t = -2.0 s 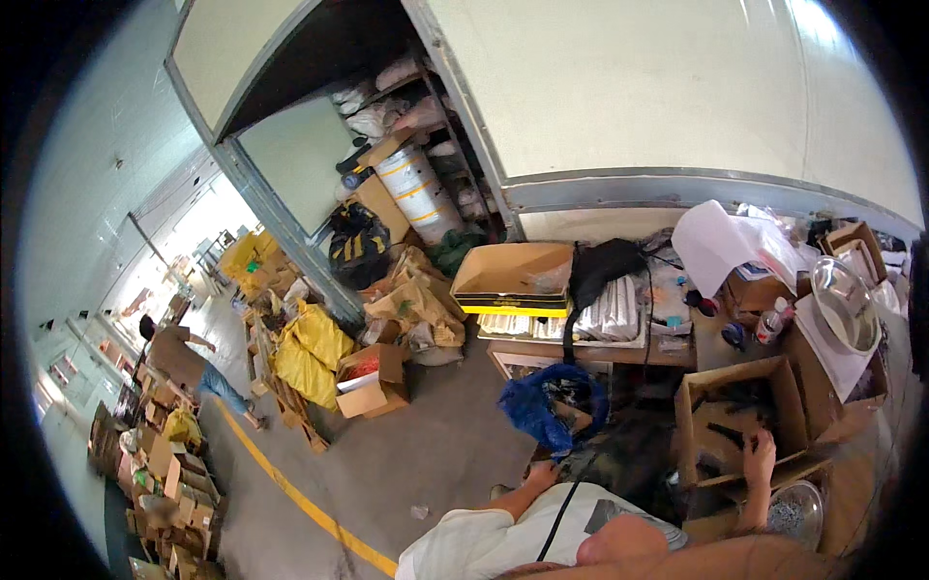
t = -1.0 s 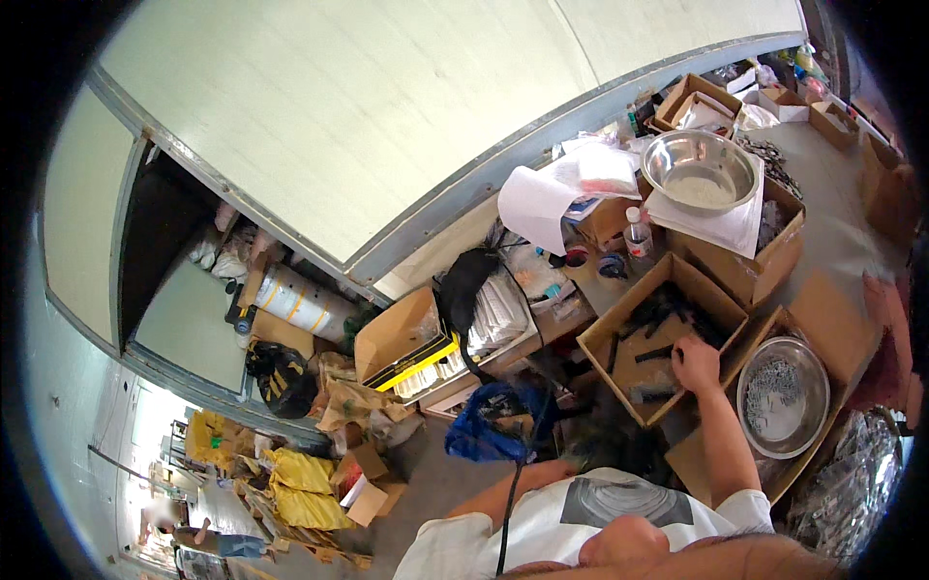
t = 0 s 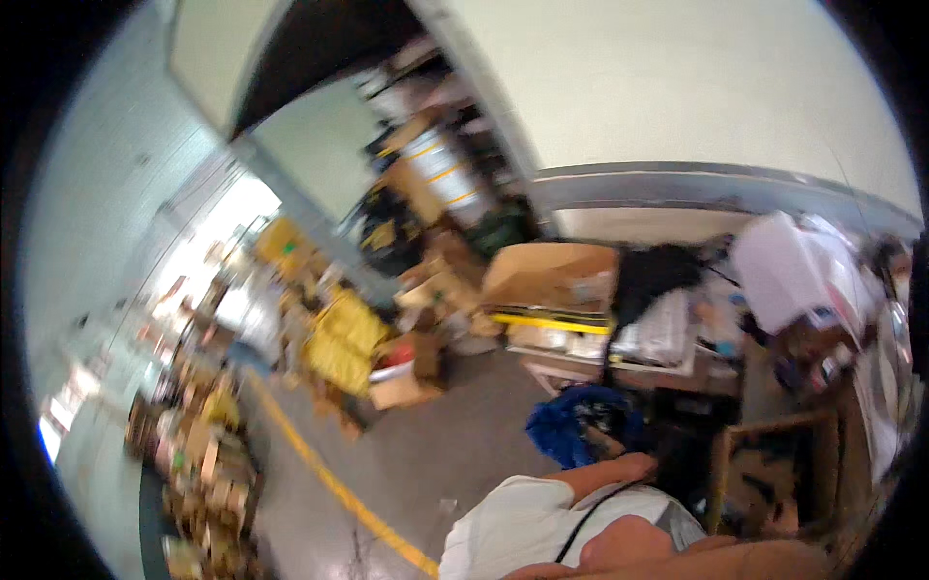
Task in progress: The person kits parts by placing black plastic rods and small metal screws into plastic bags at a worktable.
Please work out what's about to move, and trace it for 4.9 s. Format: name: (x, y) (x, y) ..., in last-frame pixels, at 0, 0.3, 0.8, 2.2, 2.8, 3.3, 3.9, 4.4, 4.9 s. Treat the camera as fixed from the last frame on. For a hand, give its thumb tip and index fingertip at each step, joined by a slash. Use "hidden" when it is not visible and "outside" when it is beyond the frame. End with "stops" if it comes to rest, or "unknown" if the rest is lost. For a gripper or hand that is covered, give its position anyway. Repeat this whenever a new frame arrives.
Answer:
left hand: (650, 479)/(648, 473) (644, 471)/(641, 468) (632, 469)/(629, 466) (620, 472)/(618, 470) (707, 514)/(711, 507) (723, 534)/(720, 522) (706, 551)/(717, 530) outside (760, 537)/(774, 530)
right hand: (779, 509)/(785, 498) (782, 465)/(787, 452) (770, 442)/(774, 429) (764, 447)/(771, 431) (771, 547)/(779, 545) (762, 554)/(768, 552) (758, 543)/(762, 544) outside outside

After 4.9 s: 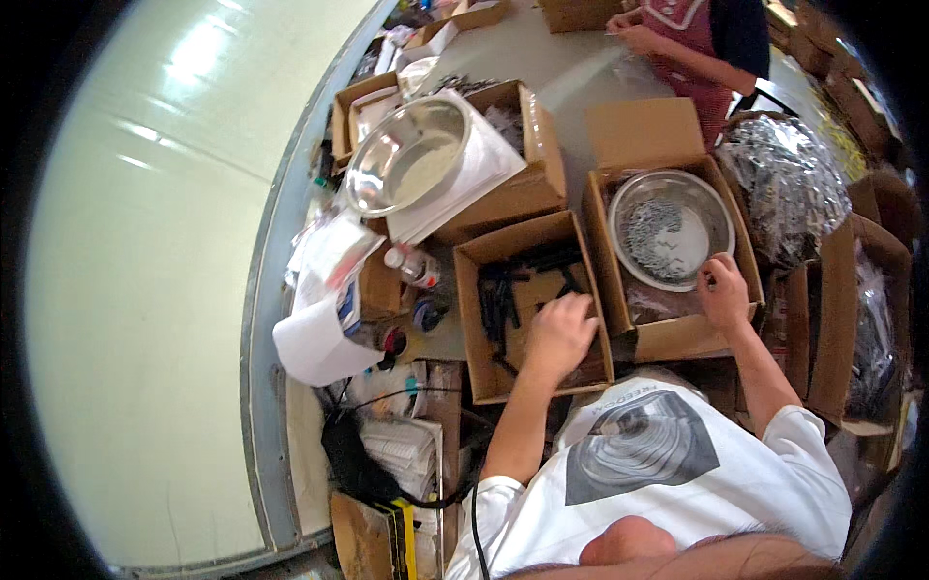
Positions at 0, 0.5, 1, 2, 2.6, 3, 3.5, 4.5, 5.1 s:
left hand: (594, 322)/(587, 302) (579, 359)/(571, 340) (573, 330)/(573, 329) (582, 371)/(624, 335) (520, 378)/(595, 309) (534, 360)/(602, 310) (549, 354)/(603, 310) (563, 363)/(604, 312) (560, 360)/(603, 309)
right hand: (704, 274)/(709, 272) (700, 281)/(703, 277) (688, 284)/(689, 278) (587, 303)/(593, 309) (667, 273)/(655, 256) (657, 261)/(647, 247) (672, 213)/(652, 217) (663, 258)/(666, 251) (662, 253)/(663, 246)

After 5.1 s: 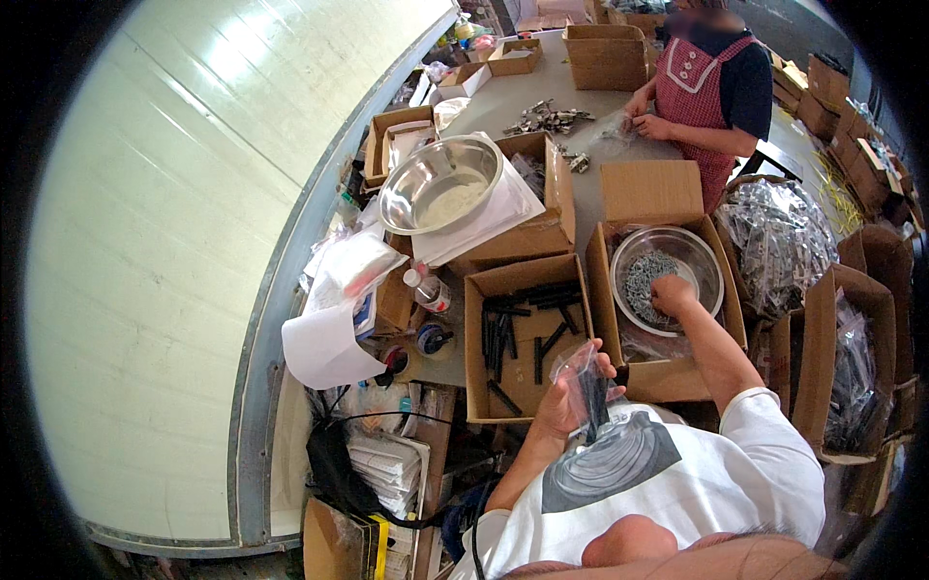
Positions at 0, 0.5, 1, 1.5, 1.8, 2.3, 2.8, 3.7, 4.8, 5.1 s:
clear zip bag of black rods: (588, 384) (595, 386) (605, 399) (607, 381) (613, 359) (612, 375) (609, 378) hidden hidden hidden
left hand: (557, 382)/(598, 343) (586, 382)/(611, 343) (603, 388)/(622, 364) (588, 373)/(611, 354) (582, 348)/(587, 349) (599, 357)/(595, 362) (583, 353)/(583, 359) (568, 347)/(558, 336) (581, 362)/(569, 347) (543, 343)/(516, 321)
right hand: (656, 303)/(657, 297) (632, 302)/(633, 300) (588, 357)/(576, 372) (620, 373)/(620, 361) (627, 356)/(626, 347) (621, 374)/(621, 364) (636, 369)/(640, 360) (688, 326)/(691, 318) (631, 331)/(628, 321) (631, 321)/(629, 314)

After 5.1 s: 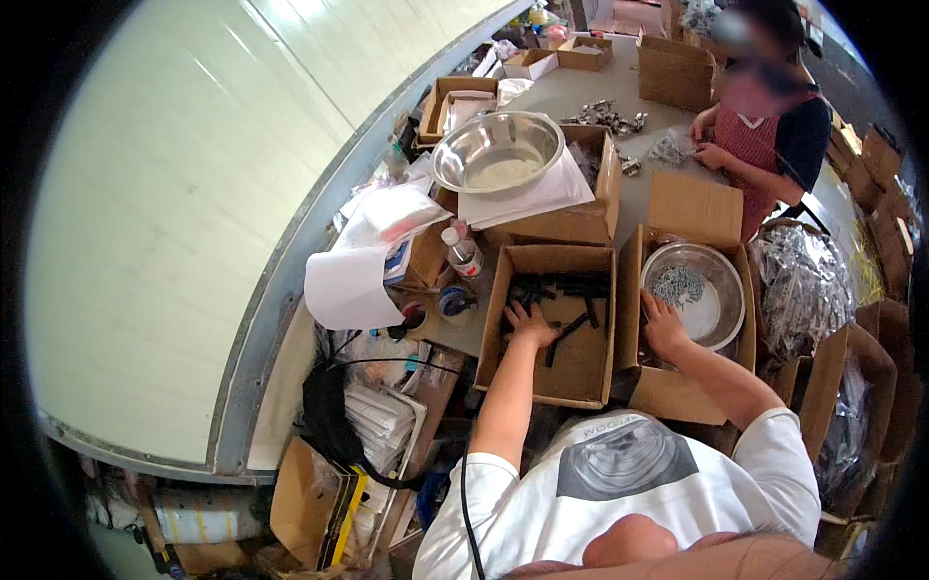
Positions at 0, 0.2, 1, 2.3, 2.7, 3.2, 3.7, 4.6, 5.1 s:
clear plastic zip bag: hidden hidden (658, 342) (579, 379) (572, 359) (578, 360) (579, 357) (558, 347) (596, 429)
bunch of black plastic rods: hidden hidden hidden hidden hidden hidden hidden (585, 347) (596, 367)
left hand: (560, 331)/(538, 304) (586, 354)/(575, 325) (637, 358)/(640, 348) (562, 354)/(553, 360) (557, 363)/(559, 362) (566, 365)/(572, 356) (565, 367)/(571, 358) (556, 353)/(556, 343) (577, 403)/(589, 408)
right hand: (648, 329)/(647, 322) (652, 335)/(649, 332) (675, 279)/(666, 291) (594, 370)/(584, 366) (547, 299)/(543, 294) (553, 310)/(545, 300) (542, 315)/(530, 308) (585, 356)/(568, 338) (585, 385)/(578, 372)

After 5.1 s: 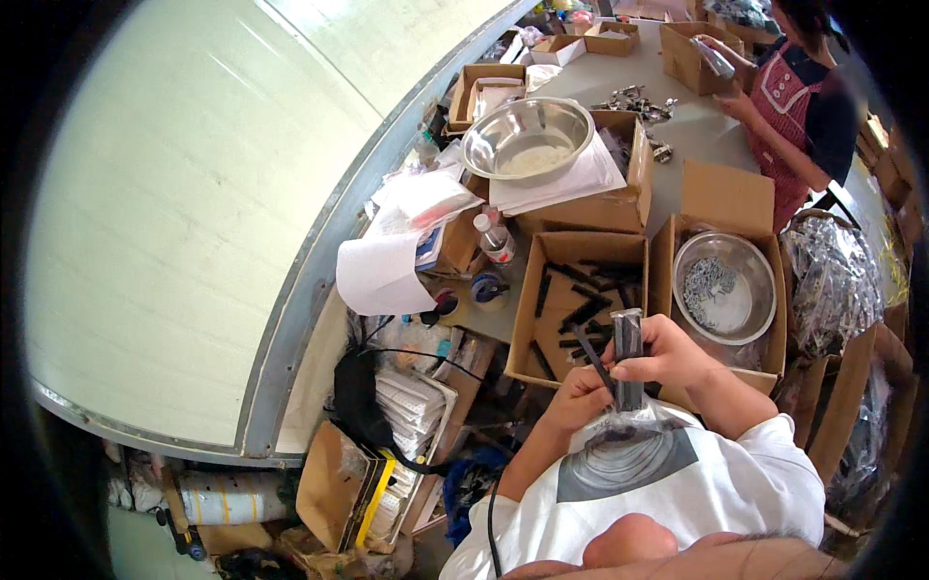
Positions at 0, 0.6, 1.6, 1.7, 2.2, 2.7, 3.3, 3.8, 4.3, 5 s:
clear plastic zip bag: (624, 420) (640, 443) (677, 456) (675, 454) (672, 438) (745, 404) (756, 403) (756, 387) (711, 354) (672, 341)
bunch of black plastic rods: (627, 357) (636, 377) (677, 385) (674, 384) (712, 389) (767, 410) (771, 398) (764, 383) (767, 339) (664, 342)
left hand: (606, 394)/(619, 399) (615, 416)/(625, 420) (670, 428)/(674, 443) (667, 427)/(672, 442) (689, 393)/(678, 428) (764, 388)/(739, 414) (769, 386)/(752, 410) (762, 363)/(754, 389) (693, 348)/(704, 340) (658, 350)/(672, 324)
right hand: (615, 376)/(608, 362) (630, 385)/(627, 378) (689, 376)/(674, 388) (686, 375)/(673, 387) (723, 401)/(711, 388) (760, 427)/(766, 410) (774, 412)/(770, 398) (766, 396)/(754, 393) (769, 343)/(769, 333) (702, 299)/(694, 285)

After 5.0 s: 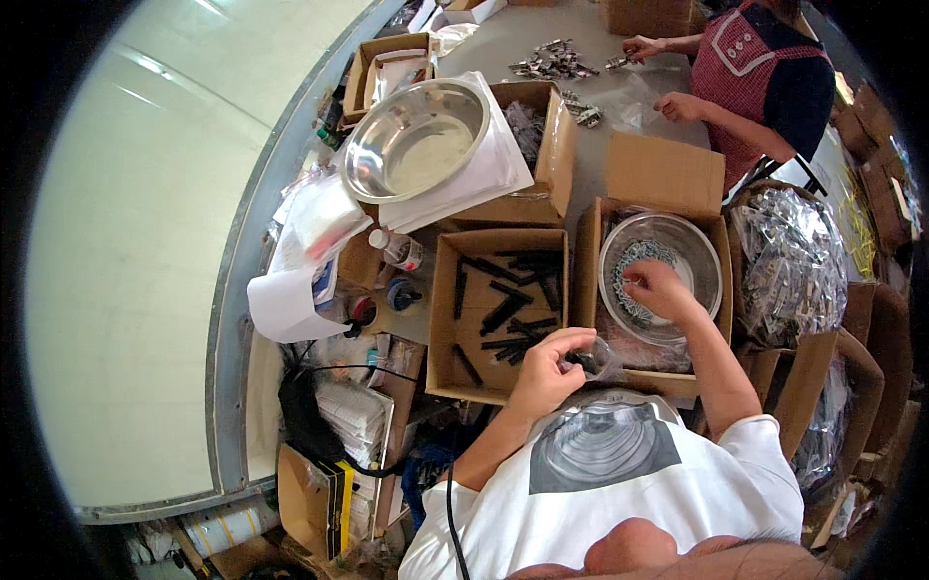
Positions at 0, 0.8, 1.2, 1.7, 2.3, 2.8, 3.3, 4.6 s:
clear plastic zip bag: (592, 360) (591, 351) (590, 352) (590, 352) (590, 354) (607, 337) (619, 341) (616, 348)
handful of small metal screws: hidden (662, 281) (665, 289) (665, 293) (663, 296) (656, 303) hidden hidden
left hand: (576, 370)/(593, 341) (574, 362)/(587, 333) (575, 365)/(587, 335) (576, 365)/(587, 337) (576, 367)/(588, 337) (606, 347)/(617, 320) (624, 340)/(629, 317) (603, 328)/(583, 324)
right hand: (633, 293)/(624, 277) (682, 268)/(657, 257) (676, 285)/(657, 260) (673, 298)/(655, 261) (667, 289)/(651, 263) (670, 270)/(653, 296) (660, 340)/(623, 358) (633, 342)/(639, 333)

